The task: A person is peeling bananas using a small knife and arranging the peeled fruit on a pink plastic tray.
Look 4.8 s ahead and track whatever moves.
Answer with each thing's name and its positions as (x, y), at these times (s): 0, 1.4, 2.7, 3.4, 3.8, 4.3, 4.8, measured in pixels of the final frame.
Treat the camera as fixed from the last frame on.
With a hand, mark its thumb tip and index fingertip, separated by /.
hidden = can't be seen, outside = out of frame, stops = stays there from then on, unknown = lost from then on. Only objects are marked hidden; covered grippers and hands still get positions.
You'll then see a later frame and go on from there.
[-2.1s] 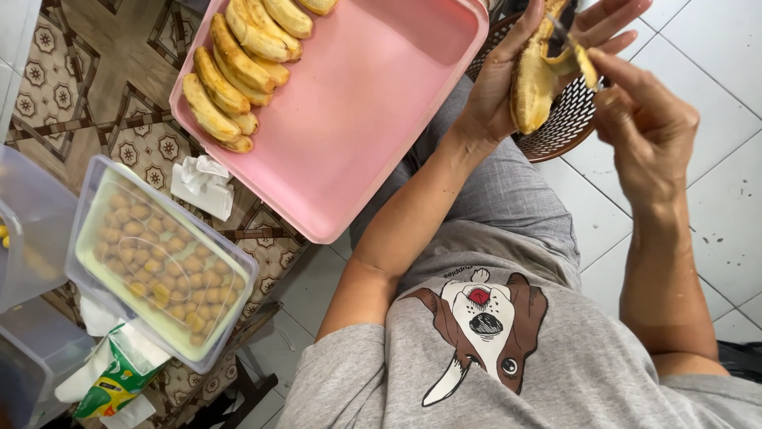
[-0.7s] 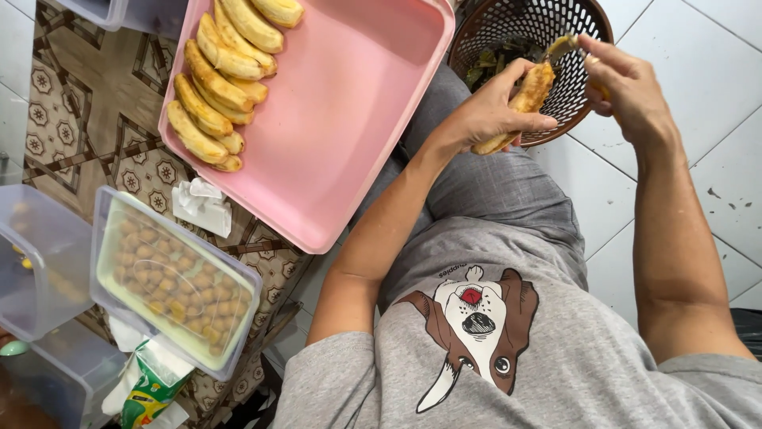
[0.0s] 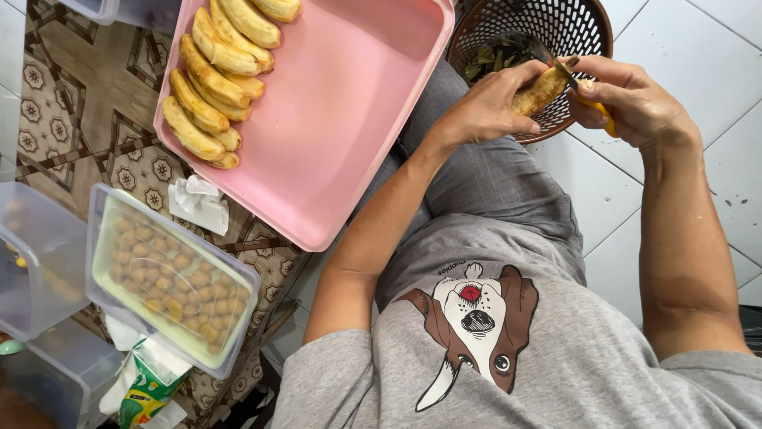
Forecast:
small yellow-handled knife: (576, 86) (535, 92) (547, 76) (560, 57) (577, 36) (573, 35) (589, 37)
browned banana: (536, 95) (518, 45) (529, 54) (537, 66) (547, 77) (529, 67) (537, 63)
left hand: (540, 133)/(552, 81) (493, 8)/(515, 5) (513, 14)/(536, 3) (525, 25)/(546, 8) (551, 28)/(575, 25) (533, 34)/(548, 16) (536, 28)/(549, 24)
right hand: (582, 90)/(555, 69) (555, 96)/(559, 47) (564, 88)/(570, 41) (573, 69)/(578, 21) (587, 56)/(581, 8) (585, 70)/(586, 18) (603, 74)/(577, 31)

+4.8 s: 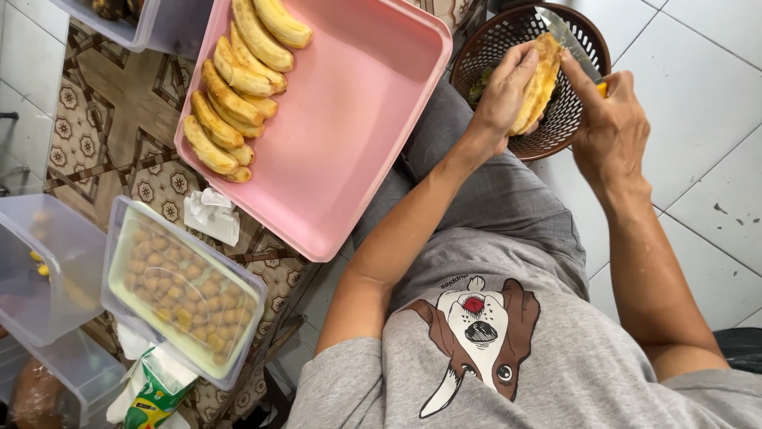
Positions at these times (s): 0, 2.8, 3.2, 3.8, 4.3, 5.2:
small yellow-handled knife: (583, 62) (534, 58) (557, 52) (583, 81) (615, 100) (534, 117)
browned banana: (536, 86) (249, 52) stops
large banana: hidden hidden hidden (562, 90) (529, 72) (519, 63)
right hand: (598, 96)/(571, 57) (534, 73)/(537, 37) (562, 80)/(566, 45) (596, 109)/(643, 33) (623, 122)/(646, 61) (543, 128)/(555, 87)

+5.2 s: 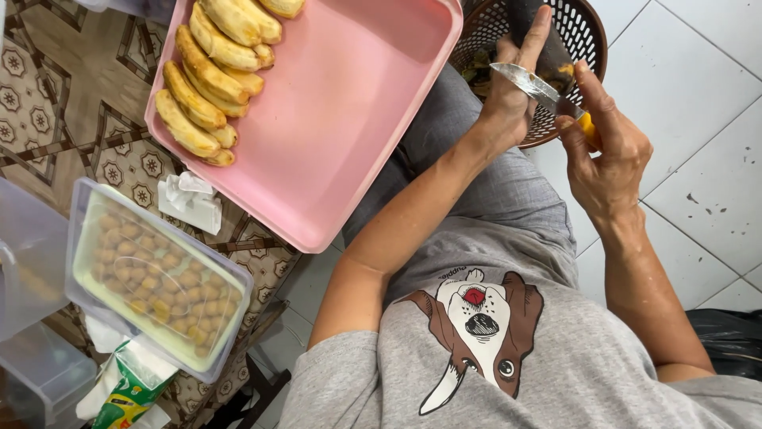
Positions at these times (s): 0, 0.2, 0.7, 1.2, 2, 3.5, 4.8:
small yellow-handled knife: (557, 102) (559, 103) (553, 101) (641, 26) (604, 29) (547, 107) (537, 38)
large banana: (542, 42) (538, 42) (537, 48) (505, 85) (527, 109) (537, 46) (500, 123)
banana peel strip: hidden hidden hidden (514, 102) (574, 46) hidden hidden
left hand: (546, 14)/(528, 43) (540, 15)/(528, 46) (528, 26)/(535, 29) (491, 65)/(522, 94) (521, 87)/(549, 108) (512, 11)/(524, 9) (493, 97)/(525, 115)
right hand: (565, 115)/(585, 70) (566, 109)/(580, 70) (562, 111)/(561, 78) (638, 44)/(628, 3) (610, 41)/(601, 35) (560, 115)/(577, 72) (534, 60)/(532, 44)

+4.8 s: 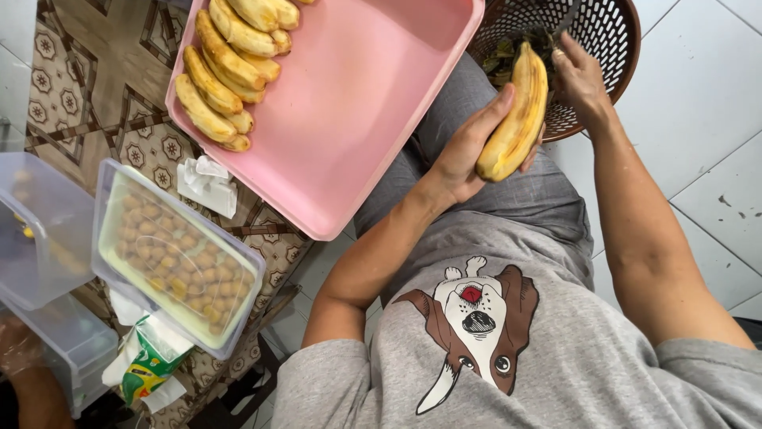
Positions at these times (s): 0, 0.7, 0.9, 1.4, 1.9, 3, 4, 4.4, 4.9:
small yellow-handled knife: (566, 26) (570, 112) (571, 108) (589, 77) (734, 28) (616, 80) (650, 83) (662, 81) (675, 80)
large banana: (519, 117) (566, 53) (562, 51) (565, 59) (533, 100) (556, 113) (578, 86) (588, 88) (598, 49)
left hand: (513, 89)/(547, 109) (545, 22)/(564, 13) (542, 21)/(559, 12) (550, 29)/(570, 24) (526, 84)/(543, 73) (549, 113)/(557, 96) (564, 105)/(573, 68) (570, 112)/(585, 72) (568, 35)/outside
right hand: (560, 51)/(559, 33) (579, 120)/(593, 70) (580, 116)/(592, 70) (600, 93)/(599, 58) (725, 22)/outside (632, 85)/(588, 63) (655, 89)/(633, 49) (666, 98)/(635, 49) (674, 103)/(660, 63)

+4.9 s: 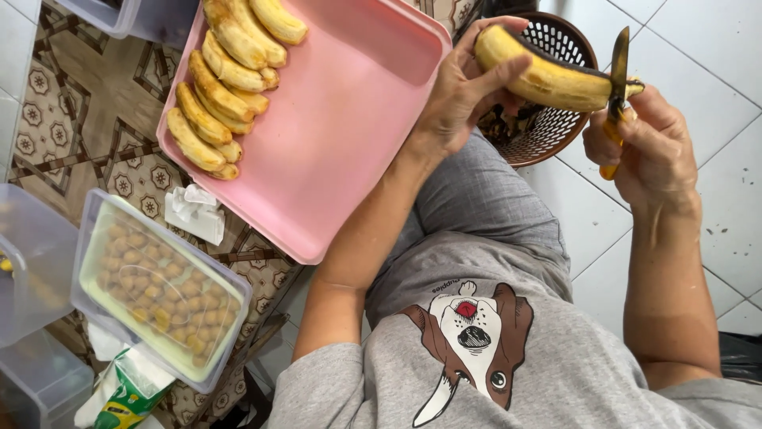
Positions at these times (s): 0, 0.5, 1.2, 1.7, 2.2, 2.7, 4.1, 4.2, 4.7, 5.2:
small yellow-handled knife: (616, 105) (575, 117) (562, 71) (565, 65) (564, 78) (542, 78) (528, 135) (530, 128) (541, 83) (560, 86)
large banana: (548, 79) (508, 116) (514, 137) (486, 156) (473, 160) (490, 125) (517, 97) (518, 101) (511, 106) (517, 98)
large banana peel with stem: (569, 64) (544, 103) (531, 85) (533, 93) (544, 51) hidden hidden hidden hidden hidden
left hand: (520, 67)/(521, 27) (508, 42)/(545, 50) (491, 93)/(520, 91) (505, 135)/(505, 119) (462, 110)/(499, 106) (484, 84)/(504, 84) (500, 58)/(518, 42) (504, 61)/(523, 45) (502, 71)/(516, 64) (512, 58)/(530, 56)
right hand: (617, 124)/(603, 91) (579, 120)/(558, 96) (566, 79)/(558, 53) (572, 73)/(563, 43) (558, 58)/(547, 45) (547, 86)/(545, 51) (538, 147)/(532, 108) (538, 142)/(532, 106) (565, 113)/(552, 78) (574, 115)/(567, 77)

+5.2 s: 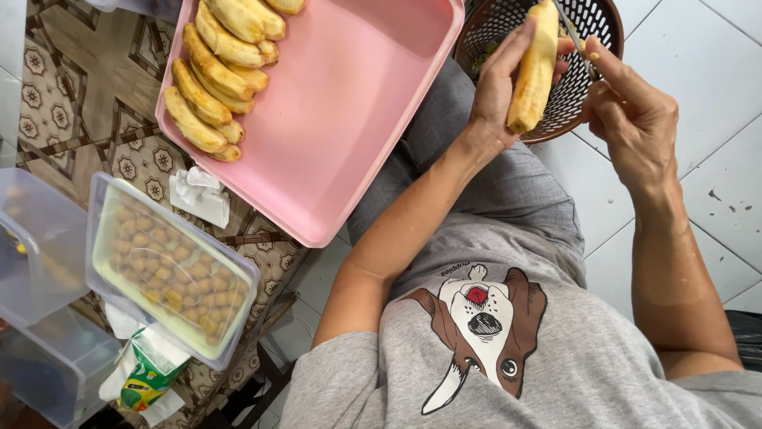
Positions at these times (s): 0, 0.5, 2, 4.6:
small yellow-handled knife: (583, 54) (570, 102) (628, 66) (562, 81)
large banana: (535, 68) (546, 54) (532, 68) outside
left hand: (531, 23)/(551, 20) (529, 6)/(573, 10) (523, 25)/(560, 10) outside
right hand: (597, 86)/(592, 43) (578, 114)/(597, 58) (634, 84)/(635, 45) (566, 97)/(567, 89)

